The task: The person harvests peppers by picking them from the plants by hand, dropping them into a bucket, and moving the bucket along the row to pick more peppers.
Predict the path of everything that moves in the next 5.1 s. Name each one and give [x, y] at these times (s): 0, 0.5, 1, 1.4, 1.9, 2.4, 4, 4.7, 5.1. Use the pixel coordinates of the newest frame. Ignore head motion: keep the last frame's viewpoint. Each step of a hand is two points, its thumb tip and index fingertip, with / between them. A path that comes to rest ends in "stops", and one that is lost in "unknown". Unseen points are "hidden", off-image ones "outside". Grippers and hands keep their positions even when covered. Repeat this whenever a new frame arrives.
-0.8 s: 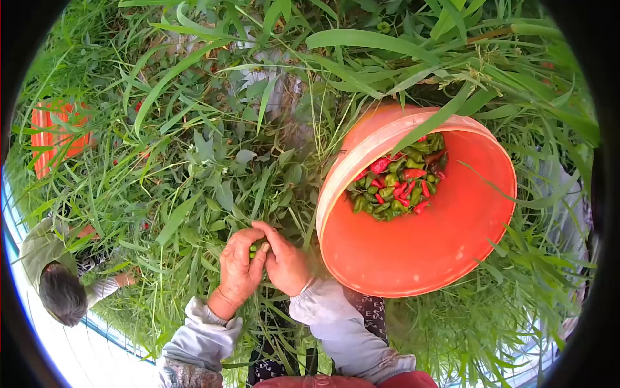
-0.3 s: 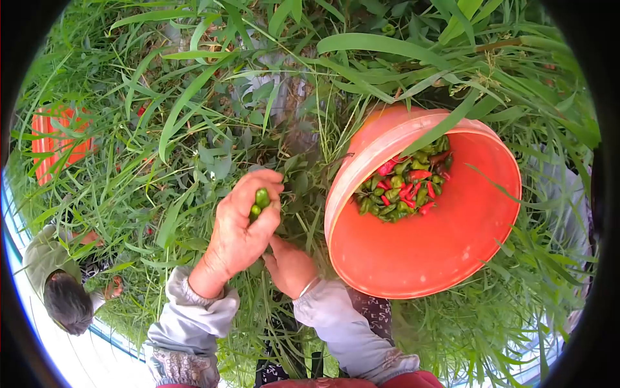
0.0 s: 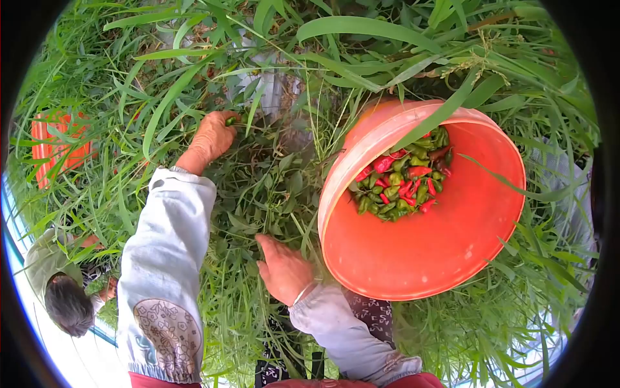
handful of green peppers: [231, 121] [223, 112] [216, 103] [352, 233] hidden hidden hidden hidden hidden
left hand: [234, 129]/[240, 118] [247, 119]/[247, 118] [230, 108]/[227, 106] [368, 249]/[366, 200] [203, 200]/[184, 182] [293, 285]/[294, 266] [265, 239]/[271, 217] [266, 207]/[271, 189] [256, 222]/[265, 204]
right hand: [263, 262]/[264, 234] [265, 263]/[265, 233] [267, 264]/[266, 230] [262, 265]/[261, 230] [269, 270]/[268, 234] [270, 268]/[251, 252] [289, 253]/[284, 231] [286, 262]/[281, 246] [285, 258]/[290, 225]

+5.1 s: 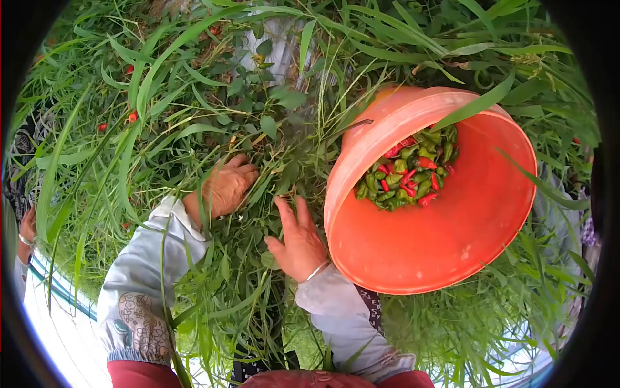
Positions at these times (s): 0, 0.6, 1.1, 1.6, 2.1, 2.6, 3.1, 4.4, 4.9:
left hand: [246, 194]/[258, 175] [280, 166]/[276, 152] [265, 202]/[268, 187] [276, 149]/[274, 150] [282, 151]/[279, 152] [284, 146]/[280, 148] [270, 152]/[271, 145] [200, 128]/[200, 126] [201, 105]/[198, 101]
right hand: [275, 238]/[285, 201] [278, 251]/[278, 233] [272, 253]/[270, 235] [274, 251]/[275, 234] [290, 258]/[292, 241] [267, 256]/[266, 235] [262, 255]/[266, 235] [257, 252]/[259, 228] [258, 250]/[260, 228]

